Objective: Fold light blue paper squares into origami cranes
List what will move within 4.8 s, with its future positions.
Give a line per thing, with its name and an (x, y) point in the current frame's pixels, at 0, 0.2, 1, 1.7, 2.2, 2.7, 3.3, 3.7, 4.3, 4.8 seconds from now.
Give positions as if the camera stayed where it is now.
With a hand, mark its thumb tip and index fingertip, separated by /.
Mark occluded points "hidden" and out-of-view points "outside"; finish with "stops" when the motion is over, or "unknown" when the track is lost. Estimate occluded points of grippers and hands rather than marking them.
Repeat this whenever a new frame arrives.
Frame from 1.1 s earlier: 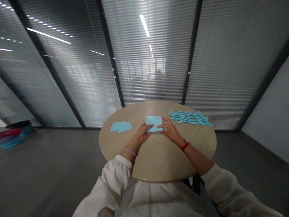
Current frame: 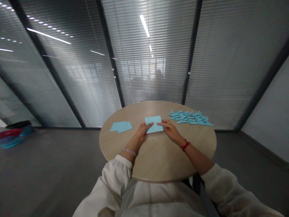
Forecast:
light blue origami paper: (154, 124) (155, 123) (159, 125) (161, 122) (160, 124) (159, 124) (160, 127) (160, 130) stops
left hand: (155, 124)/(155, 123) (155, 124)/(155, 123) (154, 121)/(160, 124) (158, 126)/(157, 125) (157, 124)/(154, 123) (156, 125)/(156, 121) (158, 127)/(158, 123) (158, 127)/(159, 125) (157, 126)/(158, 124) (160, 131)/(157, 120)
right hand: (161, 128)/(158, 124) (159, 132)/(157, 128) (162, 125)/(162, 126) (165, 123)/(166, 124) (164, 123)/(168, 118) (163, 124)/(165, 123) (162, 126)/(162, 124) (161, 127)/(160, 126) (161, 127)/(160, 127) (160, 128)/(160, 129)

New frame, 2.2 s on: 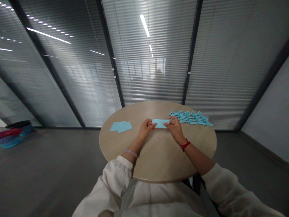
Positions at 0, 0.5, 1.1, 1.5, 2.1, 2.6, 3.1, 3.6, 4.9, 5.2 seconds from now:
light blue origami paper: (160, 124) (160, 124) (161, 127) (160, 130) (160, 130) (159, 129) (158, 128) (157, 129) (161, 123) (162, 122)
left hand: (157, 124)/(154, 123) (157, 125)/(157, 121) (158, 127)/(158, 123) (158, 127)/(159, 125) (157, 126)/(158, 124) (160, 131)/(157, 120) (159, 126)/(155, 118) (156, 122)/(155, 125) (161, 127)/(158, 131) (160, 128)/(158, 132)
right hand: (164, 123)/(168, 118) (163, 124)/(165, 123) (162, 126)/(162, 124) (161, 127)/(161, 126) (161, 127)/(161, 127) (160, 128)/(160, 129) (160, 130)/(161, 129) (159, 131)/(160, 131) (163, 126)/(163, 125) (163, 125)/(164, 124)

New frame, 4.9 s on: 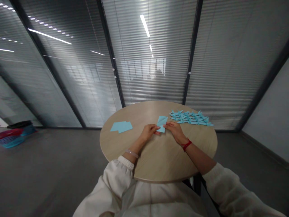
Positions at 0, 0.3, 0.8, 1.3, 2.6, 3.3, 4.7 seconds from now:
light blue origami paper: (162, 124) (163, 122) (160, 127) (158, 129) (159, 128) (157, 128) (159, 126)
left hand: (161, 127)/(158, 131) (161, 128)/(159, 132) (160, 125)/(157, 130) (158, 124)/(155, 128) (159, 125)/(160, 124) (154, 120)/(156, 126) (158, 126)/(157, 121)
right hand: (163, 126)/(164, 125) (164, 125)/(165, 124) (161, 129)/(162, 128) (160, 131)/(160, 131) (159, 130)/(161, 131) (162, 127)/(164, 120) (162, 126)/(162, 123)

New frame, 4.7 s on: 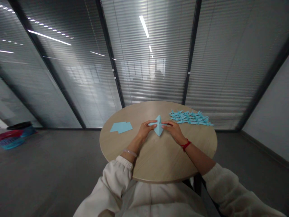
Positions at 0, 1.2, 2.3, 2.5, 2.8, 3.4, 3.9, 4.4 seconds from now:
left hand: (157, 126)/(157, 122) (159, 126)/(159, 126) (160, 129)/(160, 124) (160, 129)/(159, 123) (160, 129)/(160, 126) (160, 128)/(159, 129) (160, 129)/(159, 128) (159, 127)/(155, 129)
right hand: (162, 126)/(162, 123) (160, 127)/(161, 128) (161, 127)/(161, 125) (161, 127)/(161, 127) (160, 127)/(161, 127) (161, 127)/(161, 128) (159, 131)/(160, 133) (162, 127)/(162, 130)

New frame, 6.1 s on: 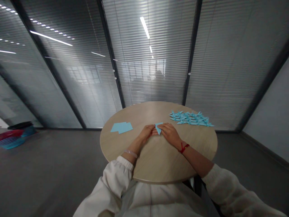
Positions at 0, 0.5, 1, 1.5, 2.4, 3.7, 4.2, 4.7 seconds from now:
right hand: (162, 130)/(157, 127) (162, 129)/(157, 125) (160, 128)/(161, 129) (160, 128)/(160, 129) (160, 128)/(162, 131) (164, 127)/(160, 121) (162, 128)/(159, 127) (160, 131)/(157, 132)

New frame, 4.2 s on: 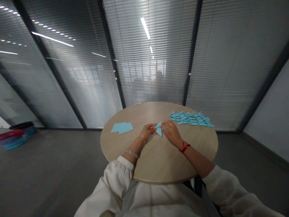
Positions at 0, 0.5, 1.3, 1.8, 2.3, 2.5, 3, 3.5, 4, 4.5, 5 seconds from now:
left hand: (158, 129)/(158, 125) (157, 126)/(157, 125) (160, 129)/(159, 124) (160, 129)/(158, 131) (160, 129)/(158, 131) (161, 130)/(158, 132) (159, 128)/(158, 130) (158, 127)/(158, 129) stops
right hand: (163, 128)/(160, 127) (160, 132)/(157, 132) (160, 129)/(162, 129) (160, 129)/(160, 129) (161, 128)/(162, 130) (161, 129)/(162, 131) (162, 127)/(162, 130) (162, 127)/(162, 130) (162, 127)/(161, 128) (163, 127)/(161, 125) (162, 128)/(160, 123)

